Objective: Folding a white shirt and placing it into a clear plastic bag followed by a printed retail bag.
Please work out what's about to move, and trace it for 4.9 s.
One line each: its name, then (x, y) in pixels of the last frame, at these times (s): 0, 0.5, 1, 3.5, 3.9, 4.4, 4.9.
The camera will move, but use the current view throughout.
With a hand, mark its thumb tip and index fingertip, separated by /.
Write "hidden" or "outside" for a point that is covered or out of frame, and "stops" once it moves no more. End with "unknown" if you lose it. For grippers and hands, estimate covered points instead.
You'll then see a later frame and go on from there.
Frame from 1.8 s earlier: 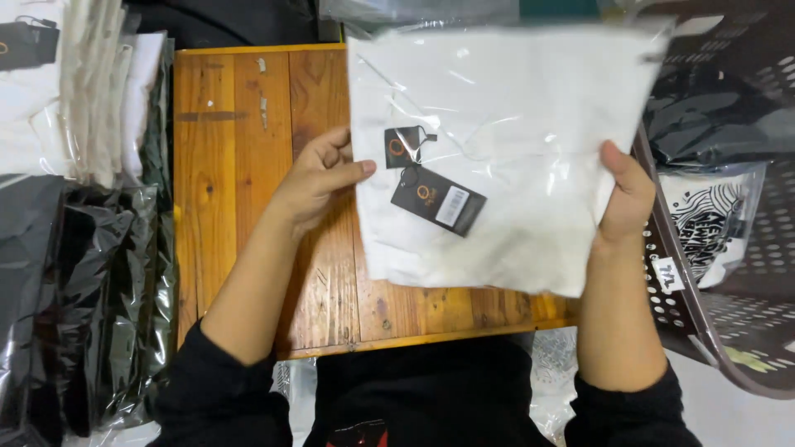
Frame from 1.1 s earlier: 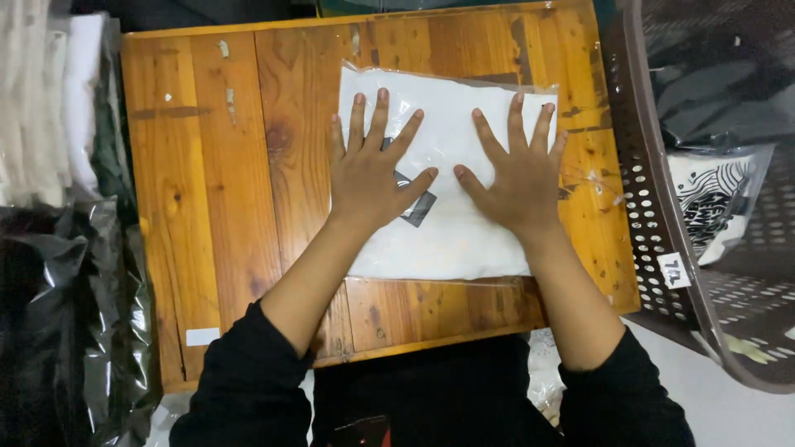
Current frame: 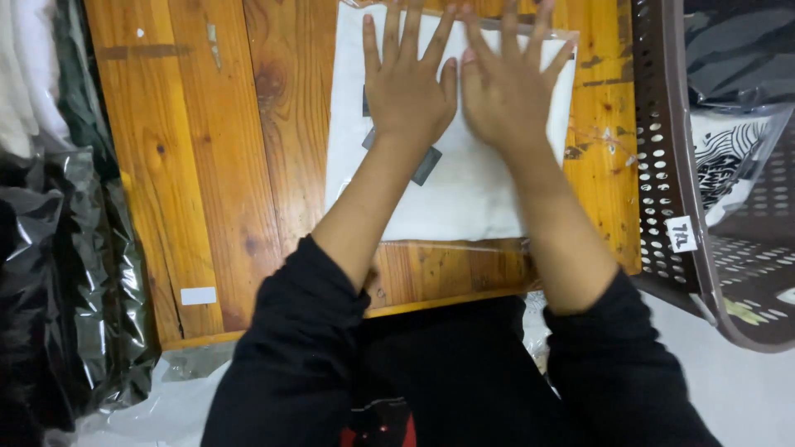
white shirt packed in clear plastic: (450, 130) (453, 132) (462, 125) outside outside outside outside
left hand: (455, 58)/(451, 4) (446, 59)/(440, 14) (399, 141)/(386, 87) outside outside outside outside
right hand: (470, 56)/(468, 2) (460, 62)/(454, 22) (507, 151)/(516, 99) outside outside (352, 199)/(326, 156) (419, 213)/(404, 171)

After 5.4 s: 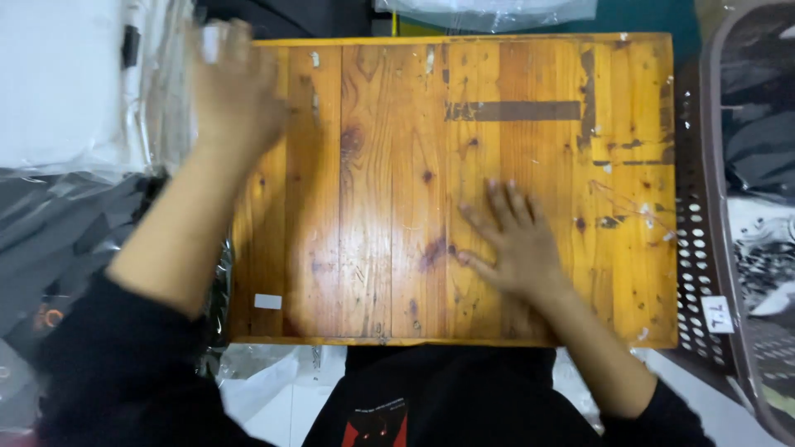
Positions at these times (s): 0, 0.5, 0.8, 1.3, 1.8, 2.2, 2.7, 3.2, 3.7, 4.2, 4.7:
printed frosted zip bag: (764, 255) (764, 255) (764, 255) (764, 255) (764, 255) (764, 255) (781, 251) (753, 255) outside (791, 253) (652, 205)
folded white polo shirt with tag: (764, 255) (764, 255) (764, 255) (764, 255) (764, 255) (764, 255) (780, 251) (752, 254) outside (794, 252) (656, 205)
left hand: (280, 78)/(271, 45) (366, 100)/(358, 53) (367, 102)/(359, 58) (542, 277)/(559, 274) (566, 358)/(565, 338) (588, 317)/(592, 321) (667, 331)/(703, 334) (691, 335)/(703, 338) outside outside (602, 216)/(610, 179)
right hand: (461, 252)/(463, 201) (594, 126)/(625, 91) (597, 133)/(630, 99) (630, 276)/(501, 216) (701, 334)/(563, 245) (702, 300)/(708, 280) (759, 249)/(755, 257) (745, 245)/(757, 268) outside outside outside

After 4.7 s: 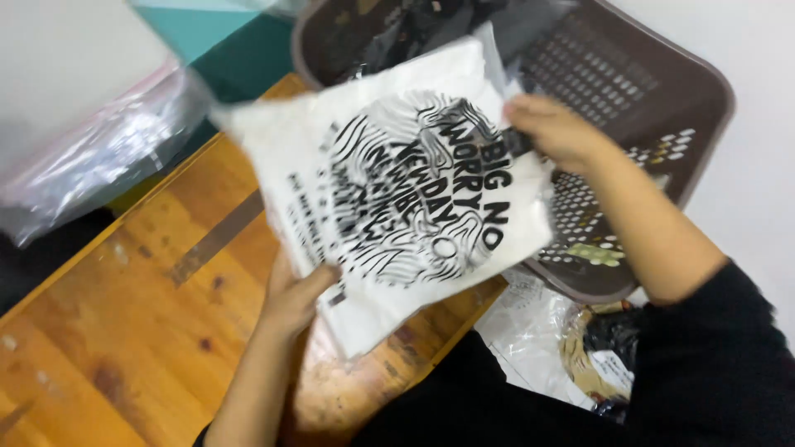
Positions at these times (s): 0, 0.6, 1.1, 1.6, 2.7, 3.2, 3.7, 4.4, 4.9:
printed frosted zip bag: (397, 199) (192, 346) (179, 351) (188, 351) (200, 345) (205, 336) (193, 350) outside (231, 399)
folded white polo shirt with tag: (397, 199) (182, 353) (164, 362) (173, 361) (179, 362) (185, 355) (178, 367) (273, 251) (218, 298)
left hand: (345, 265)/(332, 225) outside (307, 364)/(302, 351) (325, 398)/(331, 384) (308, 362)/(291, 348) (158, 388)/(124, 378) (80, 414)/(72, 417) outside unknown
right hand: (495, 116)/(489, 118) (280, 248)/(287, 247) (300, 321)/(298, 293) (321, 308)/(331, 271) (276, 274)/(284, 269) (272, 323)/(293, 287) (228, 340)/(213, 314) (313, 184)/(308, 150) (261, 244)/(258, 214)

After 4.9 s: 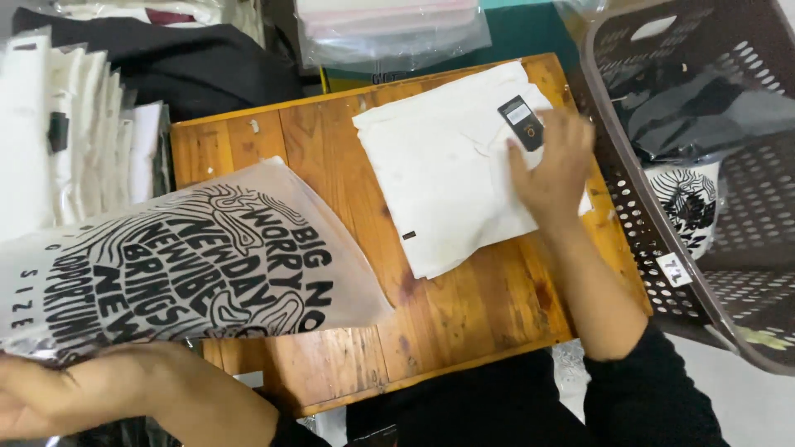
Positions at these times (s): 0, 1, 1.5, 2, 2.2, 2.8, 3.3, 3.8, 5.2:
printed frosted zip bag: (398, 258) (525, 337) (584, 373) stops
folded white polo shirt with tag: (460, 168) (489, 149) (478, 153) (456, 229) (462, 233) (450, 245) (419, 260) (419, 256) (410, 251)
right hand: (509, 149)/(528, 123) (594, 344)/(596, 347) (546, 417)/(563, 419) (608, 427)/(650, 431) (610, 425)/(615, 410) (509, 253)/(534, 215) (461, 159)/(466, 138) (495, 163)/(494, 149) (479, 154)/(473, 145)

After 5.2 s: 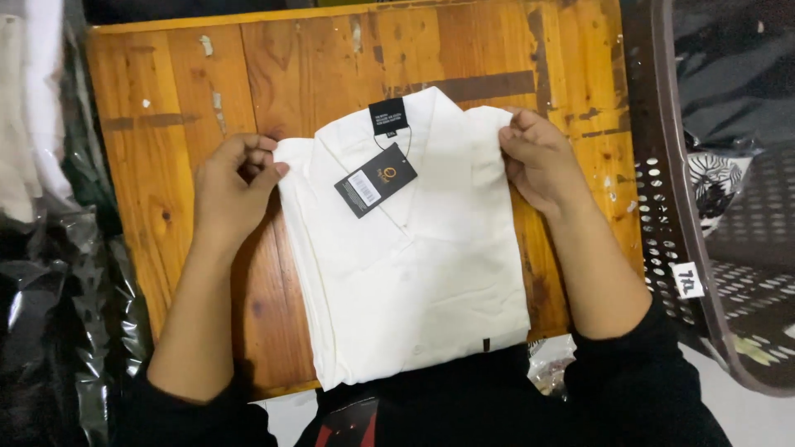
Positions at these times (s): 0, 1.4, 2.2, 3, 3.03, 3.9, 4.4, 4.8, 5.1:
folded white polo shirt with tag: (404, 242) (406, 252) (409, 252) stops
left hand: (284, 171)/(273, 150) (432, 258)/(444, 204) (429, 259)/(441, 205) (428, 258)/(440, 207) (428, 258)/(439, 207) (427, 259)/(438, 206) (427, 260)/(439, 205) (365, 175)/(339, 121) (260, 147)/(268, 118)
right hand: (501, 131)/(494, 116) (419, 95)/(425, 109) (417, 103)/(424, 104) (420, 98)/(431, 106) (421, 96)/(432, 107) (430, 93)/(436, 108) outside (436, 139)/(430, 95) (425, 23)/outside

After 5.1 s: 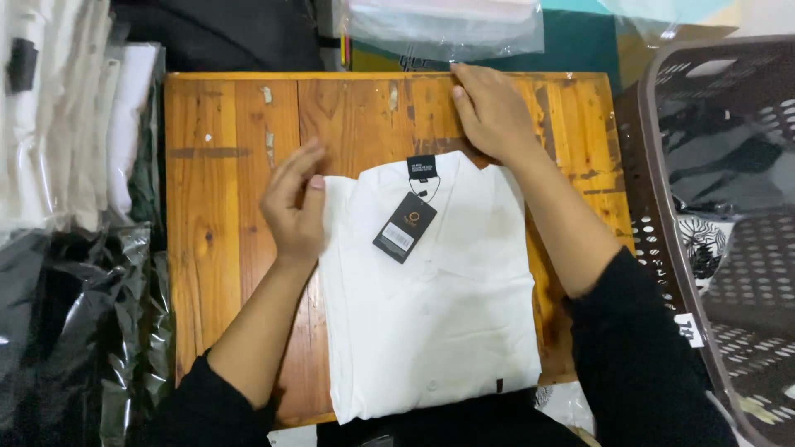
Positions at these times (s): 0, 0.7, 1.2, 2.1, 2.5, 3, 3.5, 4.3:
empty clear plastic bag: hidden outside outside (441, 83) (475, 156) (417, 164) (359, 159) (318, 162)
left hand: (317, 177)/(326, 154) (302, 156)/(319, 167) (312, 159)/(320, 178) (350, 174)/(343, 152) (394, 210)/(395, 159) (368, 193)/(397, 169) (343, 176)/(343, 149) (297, 161)/(268, 152)
right hand: (458, 89)/(453, 71) (443, 7)/outside (458, 12)/outside (503, 199)/(499, 186) (468, 334)/(460, 333) (452, 320)/(445, 324) (441, 259)/(430, 263) (404, 224)/(394, 212)

